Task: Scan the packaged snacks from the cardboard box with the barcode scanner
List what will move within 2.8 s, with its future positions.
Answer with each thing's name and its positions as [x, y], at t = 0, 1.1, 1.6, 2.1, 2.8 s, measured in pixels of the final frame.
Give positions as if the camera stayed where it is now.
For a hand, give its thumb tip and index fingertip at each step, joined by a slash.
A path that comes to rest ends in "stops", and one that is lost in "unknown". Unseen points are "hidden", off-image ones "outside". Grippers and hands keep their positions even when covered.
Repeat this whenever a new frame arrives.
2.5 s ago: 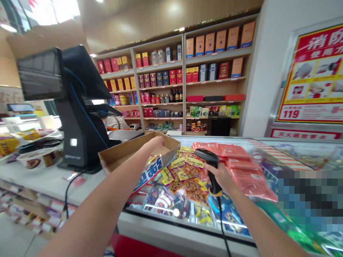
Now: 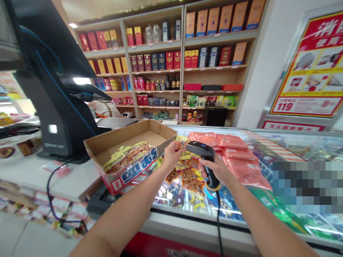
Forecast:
yellow-topped snack packet: hidden hidden [147, 147] [160, 122] [183, 147]
left hand: [183, 150]/[182, 147] [166, 133]/[166, 133] [144, 150]/[148, 147] [158, 119]/[156, 119] [182, 149]/[180, 146]
right hand: [198, 160]/[202, 167] [201, 153]/[203, 163] [201, 153]/[203, 162] [201, 153]/[204, 162] [199, 158]/[203, 166]

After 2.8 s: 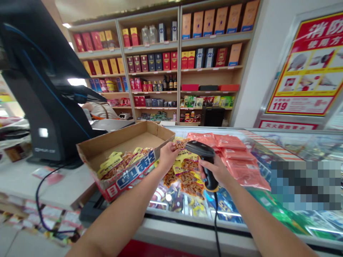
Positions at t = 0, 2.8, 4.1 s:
black and yellow barcode scanner: [205, 158] [210, 154] [209, 156]
yellow-topped snack packet: hidden [140, 151] [145, 128]
left hand: [180, 151]/[178, 148] [141, 155]/[142, 151] [145, 126]/[145, 126]
right hand: [197, 161]/[201, 169] [202, 153]/[204, 162] [200, 154]/[203, 164]

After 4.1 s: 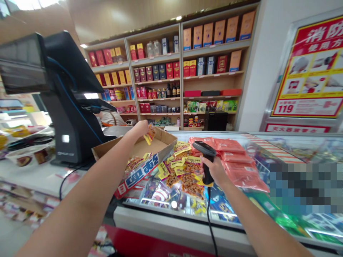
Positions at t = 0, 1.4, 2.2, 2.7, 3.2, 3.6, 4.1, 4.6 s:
black and yellow barcode scanner: [207, 158] [203, 162] [206, 160] [206, 160] [205, 160] [207, 158] [202, 161] [202, 163]
yellow-topped snack packet: [150, 133] [182, 153] hidden hidden hidden hidden hidden hidden
yellow-topped snack packet: hidden hidden hidden [145, 156] [159, 147] [177, 137] [180, 149] [179, 148]
left hand: [150, 132]/[150, 131] [177, 152]/[177, 153] [168, 144]/[169, 143] [152, 157]/[152, 156] unknown
right hand: [199, 156]/[202, 165] [195, 163]/[200, 169] [197, 159]/[200, 167] [197, 158]/[201, 167] [196, 159]/[201, 168] [200, 157]/[202, 165] [194, 163]/[198, 170] [193, 165]/[198, 170]

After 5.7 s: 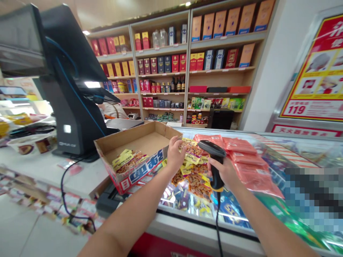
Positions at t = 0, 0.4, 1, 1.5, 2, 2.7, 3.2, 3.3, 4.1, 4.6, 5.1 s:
yellow-topped snack packet: hidden hidden [127, 155] [180, 127] [183, 139] [183, 139] [183, 140] [186, 143] [188, 149] [188, 149] hidden
yellow-topped snack packet: hidden hidden hidden hidden hidden hidden hidden hidden hidden [146, 133] [187, 143]

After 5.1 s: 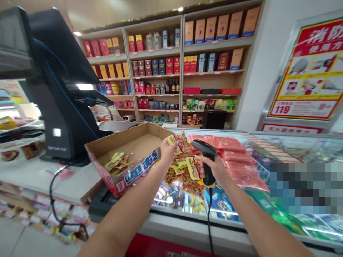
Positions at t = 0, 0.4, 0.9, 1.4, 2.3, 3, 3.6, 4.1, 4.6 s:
yellow-topped snack packet: hidden hidden hidden hidden hidden [113, 156] [174, 138] [180, 147] [179, 146]
left hand: [180, 141]/[175, 140] [179, 146]/[176, 148] [179, 147]/[175, 150] [178, 146]/[175, 148] [162, 140]/[161, 137] [132, 132]/[125, 133] [178, 138]/[173, 136] [183, 150]/[181, 148] [184, 151]/[181, 149]

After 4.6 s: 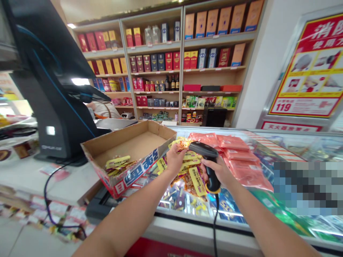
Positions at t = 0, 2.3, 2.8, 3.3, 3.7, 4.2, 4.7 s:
black and yellow barcode scanner: [209, 160] [217, 152] [217, 152] [218, 152] [216, 153] [212, 158] [212, 159]
yellow-topped snack packet: hidden [112, 158] [177, 137] [185, 147] [185, 147] [182, 144] [180, 140]
left hand: [186, 150]/[183, 148] [121, 150]/[117, 147] [176, 136]/[170, 136] [179, 146]/[182, 146] [182, 150]/[185, 145] unknown
right hand: [200, 160]/[204, 170] [214, 150]/[213, 153] [214, 150]/[211, 151] [213, 150]/[211, 152] [210, 152]/[208, 153] [204, 158]/[206, 163] [202, 159]/[206, 166]

